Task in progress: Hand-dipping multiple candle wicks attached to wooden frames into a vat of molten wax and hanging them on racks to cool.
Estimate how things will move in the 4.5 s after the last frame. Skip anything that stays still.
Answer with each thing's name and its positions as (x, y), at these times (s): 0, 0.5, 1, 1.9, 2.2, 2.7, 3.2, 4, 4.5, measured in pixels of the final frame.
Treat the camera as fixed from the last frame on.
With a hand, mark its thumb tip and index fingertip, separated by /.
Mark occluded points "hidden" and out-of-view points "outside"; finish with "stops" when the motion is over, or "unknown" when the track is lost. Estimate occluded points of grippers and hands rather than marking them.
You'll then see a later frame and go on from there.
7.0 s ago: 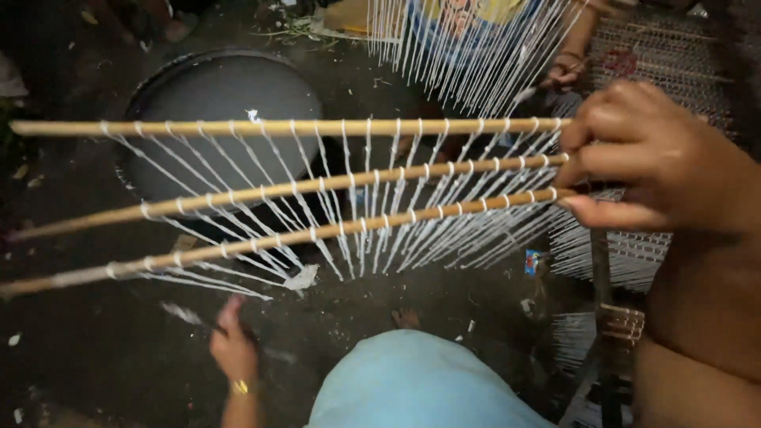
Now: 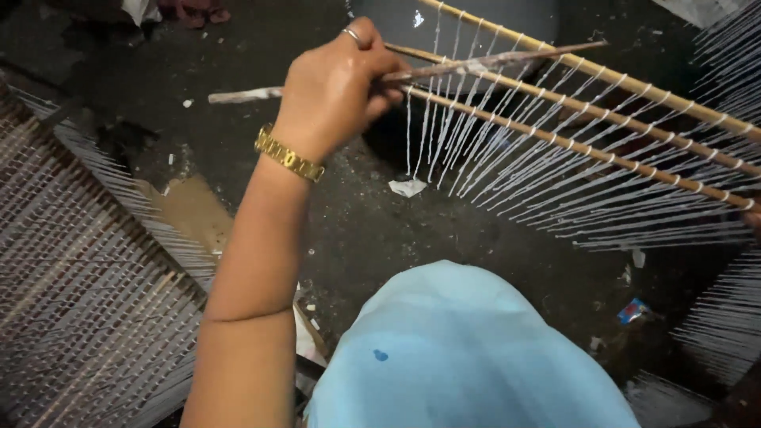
bunch of three wooden rods with wicks: hidden hidden (523, 15) outside outside (444, 13) outside outside outside
thin wax-coated stick: (404, 75) (345, 52) (315, 42) (363, 128) (379, 134) (363, 149) (360, 102) (459, 15) outside
left hand: (403, 95)/(405, 78) (365, 63)/(361, 31) (325, 55)/(323, 39) (370, 139)/(368, 127) (381, 147)/(377, 136) (370, 163)/(362, 153) (354, 109)/(361, 110) (465, 13)/(470, 3) outside

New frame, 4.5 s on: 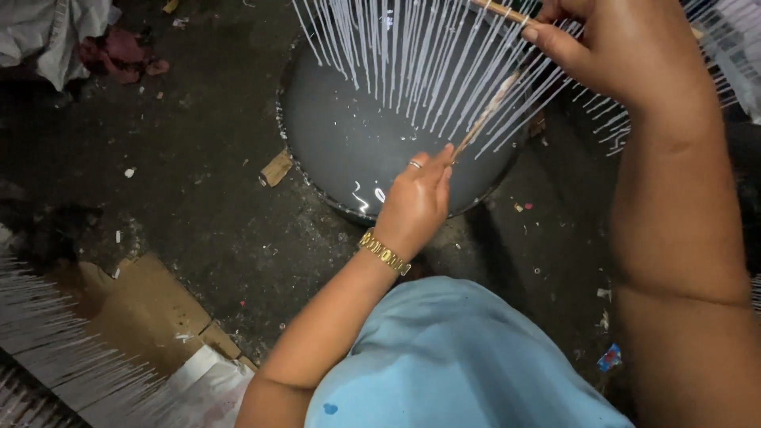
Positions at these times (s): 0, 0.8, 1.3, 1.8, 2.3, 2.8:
bunch of three wooden rods with wicks: (452, 24) (410, 76) (396, 122) (402, 123) (412, 90) (388, 87)
thin wax-coated stick: (452, 160) (353, 249) (321, 280) (281, 300) (260, 268) (270, 251)
left hand: (445, 174)/(449, 146) (346, 260)/(357, 258) (314, 302)/(319, 293) (270, 329)/(279, 317) (261, 281)/(267, 262) (260, 267)/(266, 250)
right hand: (538, 33)/(552, 27) (454, 121)/(460, 114) (432, 165)/(437, 161) (433, 162)/(441, 158) (477, 114)/(483, 102) (457, 143)/(464, 131)

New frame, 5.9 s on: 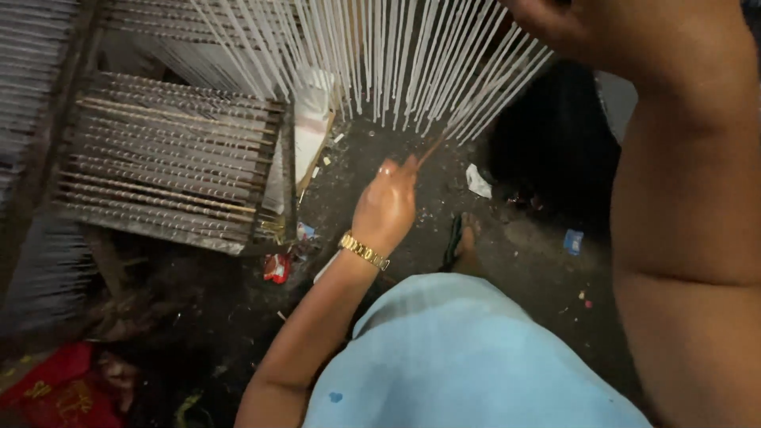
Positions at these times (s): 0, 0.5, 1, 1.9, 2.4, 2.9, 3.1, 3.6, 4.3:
bunch of three wooden rods with wicks: hidden hidden hidden (173, 14) (188, 37) (208, 41) (207, 43) (221, 51) (221, 51)
thin wax-coated stick: (419, 163) (357, 244) (242, 322) (277, 348) (281, 345) (277, 337) stops
bunch of three wooden rods with wicks: hidden hidden hidden (157, 62) (157, 62) (157, 62) (157, 62) (157, 62) (172, 66)
left hand: (408, 176)/(410, 157) (357, 251)/(358, 251) (254, 332)/(250, 326) (290, 360)/(293, 360) (293, 358)/(296, 358) (288, 349)/(289, 349) (288, 349)/(289, 350) (288, 343)/(288, 344) (287, 338)/(285, 336)

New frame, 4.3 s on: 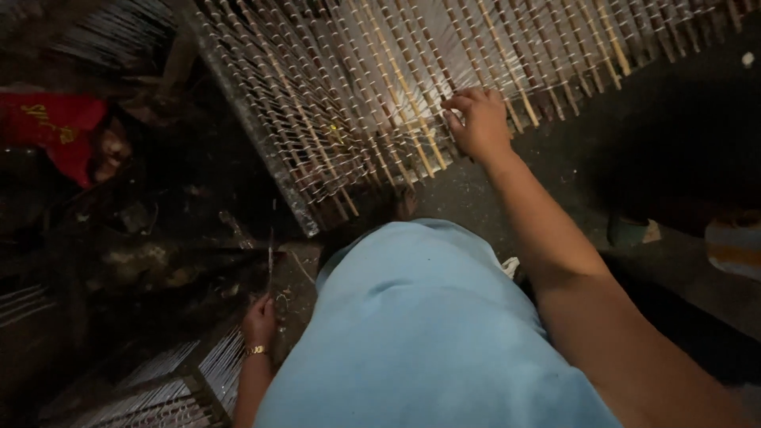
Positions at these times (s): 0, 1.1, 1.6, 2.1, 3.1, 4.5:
thin wax-coated stick: (269, 279) (145, 178) (193, 206) outside outside (531, 271)
bunch of three wooden rods with wicks: (438, 59) (446, 63) (597, 364) outside outside outside
left hand: (272, 296)/(270, 288) (142, 184)/(159, 167) (181, 232)/(205, 217) outside (756, 385)/(746, 367) (521, 285)/(498, 279)
right hand: (447, 113)/(445, 107) (515, 107)/(531, 102) unknown

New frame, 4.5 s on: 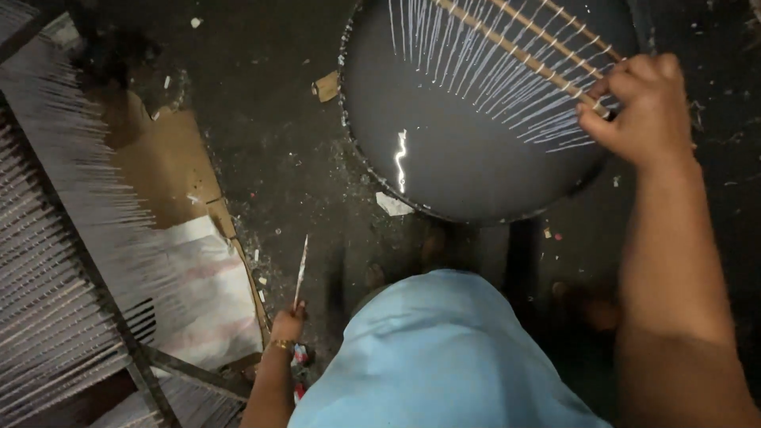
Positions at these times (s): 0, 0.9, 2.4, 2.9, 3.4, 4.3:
thin wax-coated stick: (298, 285) (323, 304) (323, 273) (315, 276) (324, 280) (279, 302)
bunch of three wooden rods with wicks: (541, 33) (473, 68) (592, 12) (564, 24) (497, 68) (497, 77)
left hand: (305, 301)/(307, 315) (327, 319)/(329, 336) (316, 292)/(322, 294) (309, 292)/(313, 292) (320, 296)/(322, 302) (273, 324)/(276, 327)
right hand: (584, 108)/(594, 93) (524, 137)/(528, 132) (727, 15)/outside (599, 97)/(612, 83) (532, 134)/(543, 128) (532, 130)/(538, 124)

